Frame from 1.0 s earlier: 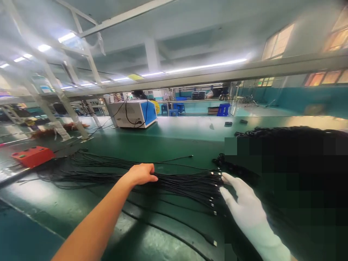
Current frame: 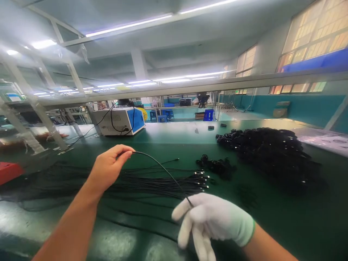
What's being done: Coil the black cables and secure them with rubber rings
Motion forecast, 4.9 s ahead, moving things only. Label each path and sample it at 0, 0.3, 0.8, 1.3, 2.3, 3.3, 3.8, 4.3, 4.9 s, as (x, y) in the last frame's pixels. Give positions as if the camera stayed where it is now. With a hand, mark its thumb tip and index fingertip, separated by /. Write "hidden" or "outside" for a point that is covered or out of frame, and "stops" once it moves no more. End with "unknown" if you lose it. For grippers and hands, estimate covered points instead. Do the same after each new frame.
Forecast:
black cable: (136, 152) (178, 208) (188, 191) (197, 223) (195, 222) (195, 212) (195, 217) (190, 231) (193, 208)
left hand: (131, 154)/(134, 154) (184, 210)/(186, 213) (183, 191)/(190, 192) (188, 227)/(185, 235) (191, 220)/(183, 223) (185, 228)/(182, 236) (173, 203)/(175, 211) (183, 227)/(178, 226) (167, 206)/(173, 207)
right hand: (192, 207)/(177, 214) (187, 226)/(173, 241) (206, 209)/(188, 218) (203, 179)/(193, 176) (192, 212)/(182, 216) (189, 201)/(181, 196) (193, 204)/(188, 206) (181, 227)/(173, 230) (191, 192)/(184, 185)

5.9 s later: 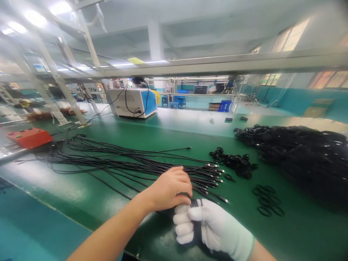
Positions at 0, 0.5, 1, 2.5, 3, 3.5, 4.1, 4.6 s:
black cable: (197, 223) (202, 234) (202, 222) (199, 239) (203, 247) (200, 238) (203, 217) (201, 215)
left hand: (191, 201)/(189, 198) (193, 208)/(190, 212) (190, 200)/(195, 200) (189, 224)/(199, 221) (193, 230)/(214, 231) (190, 218)/(209, 219) (192, 202)/(201, 198) (192, 200)/(193, 198)
right hand: (193, 216)/(191, 214) (201, 221)/(184, 229) (198, 212)/(186, 228) outside outside (218, 246)/(206, 188) (196, 229)/(183, 208) (194, 218)/(186, 216)

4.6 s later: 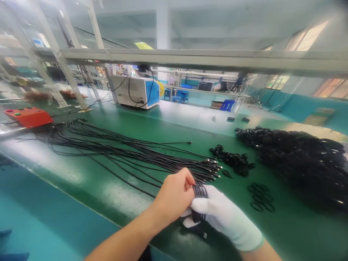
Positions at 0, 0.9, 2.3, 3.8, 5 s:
black cable: (200, 203) (209, 196) (228, 196) (221, 187) (228, 192)
left hand: (191, 189)/(193, 188) (191, 190)/(194, 191) (258, 206)/(264, 206) (198, 218)/(206, 205) (198, 196)/(202, 195)
right hand: (194, 205)/(185, 203) (203, 190)/(194, 190) (228, 192)/(210, 187) (207, 194)/(202, 185) (228, 215)/(213, 186)

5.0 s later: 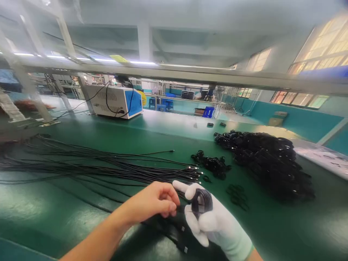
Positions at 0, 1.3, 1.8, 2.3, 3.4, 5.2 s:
black cable: (202, 204) (182, 202) (180, 195) (178, 199) (179, 205) hidden
left hand: (176, 213)/(180, 211) (179, 193)/(186, 185) (174, 178)/(174, 183) (179, 196)/(175, 202) (172, 199)/(179, 188) (158, 163)/(157, 160)
right hand: (201, 231)/(189, 199) (190, 192)/(171, 202) (177, 201)/(174, 187) (178, 209)/(171, 197) (185, 195)/(164, 207) (200, 187)/(200, 175)

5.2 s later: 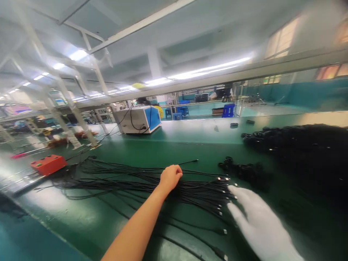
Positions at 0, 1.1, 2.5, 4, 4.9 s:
black cable: (177, 172) (212, 217) (232, 228) (230, 233) (225, 231)
left hand: (184, 173)/(183, 169) (213, 221)/(217, 224) (217, 238)/(216, 242) (194, 211)/(200, 218) (195, 212)/(202, 214)
right hand: (237, 202)/(235, 186) (226, 238)/(217, 247) (231, 197)/(214, 197) (236, 222)/(216, 211) (226, 214)/(213, 207)

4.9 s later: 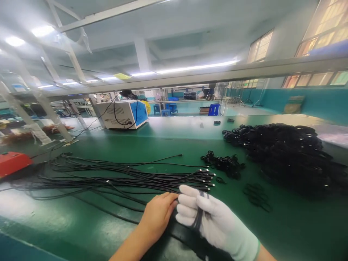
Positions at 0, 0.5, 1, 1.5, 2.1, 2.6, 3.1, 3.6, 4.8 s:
black cable: (200, 214) (197, 231) (191, 235) (201, 204) (189, 234) (191, 242) (192, 239) (192, 233) (192, 257)
left hand: (176, 202)/(182, 203) (189, 228)/(184, 230) (182, 207)/(188, 214) (179, 224)/(183, 231) (190, 220)/(183, 213) (182, 219)/(181, 222) (185, 213)/(189, 213) (182, 232)/(184, 226) (185, 238)/(200, 237)
right hand: (200, 198)/(190, 194) (188, 221)/(181, 217) (189, 225)/(181, 220) (200, 186)/(192, 179) (187, 227)/(174, 227) (188, 247)/(175, 240) (194, 242)/(184, 235) (193, 258)/outside outside

